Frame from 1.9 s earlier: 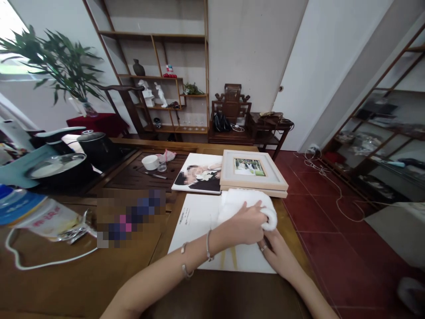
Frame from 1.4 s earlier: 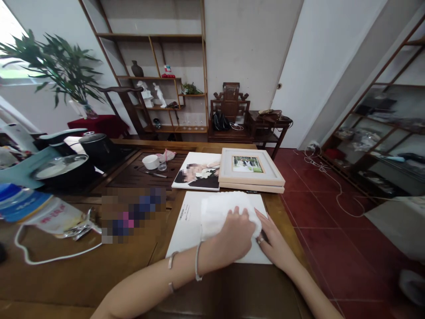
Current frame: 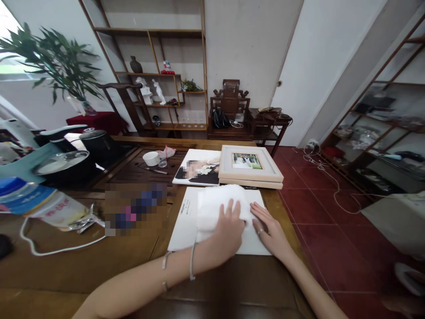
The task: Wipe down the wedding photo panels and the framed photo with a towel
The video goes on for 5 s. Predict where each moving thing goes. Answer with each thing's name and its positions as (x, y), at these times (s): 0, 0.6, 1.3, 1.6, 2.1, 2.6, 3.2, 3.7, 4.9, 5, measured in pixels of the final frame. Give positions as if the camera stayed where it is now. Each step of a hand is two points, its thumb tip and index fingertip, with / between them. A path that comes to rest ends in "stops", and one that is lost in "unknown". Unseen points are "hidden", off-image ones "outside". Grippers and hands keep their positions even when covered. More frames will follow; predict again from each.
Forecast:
white folded towel: (223, 206) (218, 218) (225, 230) (221, 205) (213, 208) (208, 236) (185, 218) (214, 192) (234, 199) (226, 213)
left hand: (240, 232)/(241, 225) (240, 242)/(242, 233) (244, 257)/(246, 245) (239, 229)/(239, 225) (227, 236)/(229, 235) (220, 269)/(223, 272) (186, 252)/(195, 259) (225, 201)/(227, 204) (249, 217)/(249, 218) (246, 226)/(246, 224)

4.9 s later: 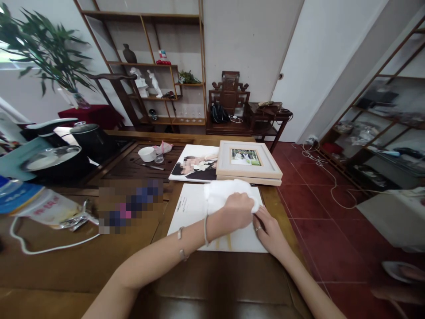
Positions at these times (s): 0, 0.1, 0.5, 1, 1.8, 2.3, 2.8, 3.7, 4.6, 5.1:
white folded towel: (232, 196) (223, 210) (230, 220) (222, 214) (221, 200) (220, 221) (222, 242) (223, 221) (205, 208) (195, 250)
left hand: (247, 214)/(246, 215) (244, 223)/(243, 221) (251, 239)/(250, 228) (241, 238)/(242, 229) (237, 225)/(239, 221) (242, 247)/(244, 235) (250, 267)/(247, 256) (244, 248)/(244, 237) (210, 239)/(215, 241) (210, 288)/(212, 284)
right hand: (255, 218)/(244, 207) (255, 219)/(246, 205) (260, 213)/(255, 198) (253, 217)/(247, 203) stops

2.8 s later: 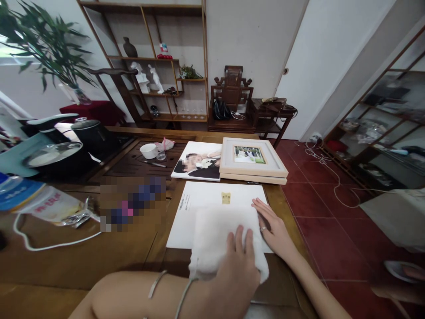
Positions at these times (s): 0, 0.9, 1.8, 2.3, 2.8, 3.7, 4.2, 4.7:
white folded towel: (226, 241) (227, 220) (209, 206) (198, 249) (185, 240) (181, 209) (210, 189) (223, 235)
left hand: (255, 267)/(252, 256) (249, 248)/(248, 236) (214, 238)/(219, 240) (213, 287)/(216, 283) (197, 271)/(204, 266) (190, 225)/(197, 229) (221, 199)/(224, 203) (246, 270)/(245, 256)

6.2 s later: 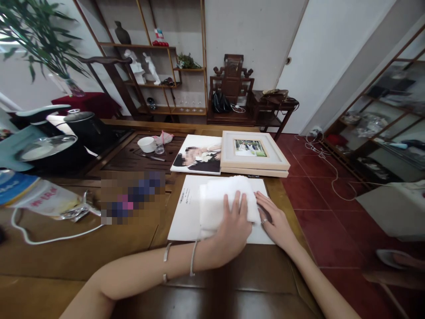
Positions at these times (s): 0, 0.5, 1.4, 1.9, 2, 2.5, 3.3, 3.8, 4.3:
white folded towel: (228, 201) (221, 266) (204, 206) (195, 233) (195, 234) (191, 207) (224, 202) (186, 203) (176, 200)
left hand: (249, 229)/(249, 218) (252, 301)/(251, 270) (220, 230)/(223, 226) (213, 264)/(219, 253) (213, 266)/(218, 255) (196, 236)/(205, 241) (236, 237)/(240, 239) (193, 232)/(198, 238) (186, 220)/(189, 226)
right hand: (259, 211)/(251, 198) (258, 210)/(251, 198) (257, 210)/(250, 198) (257, 210)/(251, 199) (257, 210)/(251, 199) (257, 211)/(251, 198) (264, 205)/(258, 193) (255, 213)/(252, 198) (222, 246)/(219, 215)

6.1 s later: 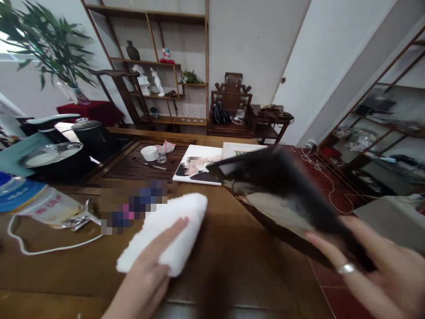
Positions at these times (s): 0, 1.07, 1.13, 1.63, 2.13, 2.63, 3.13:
white folded towel: (166, 232) (222, 234) stops
dark wedding photo panel with white back and stand: (286, 199) hidden hidden hidden (176, 240) (173, 202) (187, 183)
white wedding photo panel with couple close-up: (199, 165) (199, 165) (199, 165) (200, 163) (199, 162) (193, 158) (194, 160)
right hand: (323, 252)/(305, 228) (218, 204)/(220, 216) (218, 196)/(218, 200) (201, 183)/(196, 168) (200, 176)/(191, 166) (205, 163)/(184, 156) (198, 171)/(184, 162)

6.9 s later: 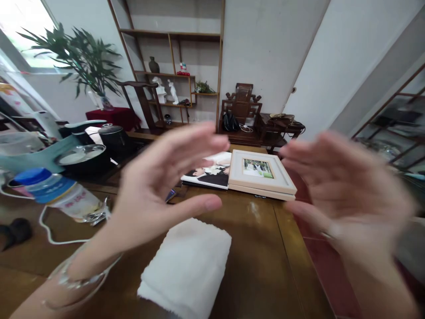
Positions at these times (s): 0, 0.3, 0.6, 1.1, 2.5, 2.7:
white folded towel: (187, 268) (195, 261) (192, 230) stops
framed wedding photo of couple on green lawn: (260, 169) (260, 169) (259, 170) (259, 170) (271, 254) (265, 251)
left hand: (213, 203)/(211, 155) (182, 308)/(215, 246) (191, 259)/(212, 217) (237, 176)/(228, 183) (224, 284)/(225, 253) (198, 268)/(201, 262)
right hand: (277, 200)/(293, 157) (263, 201)/(265, 185) (277, 184)/(279, 178) (283, 179)/(287, 181) unknown

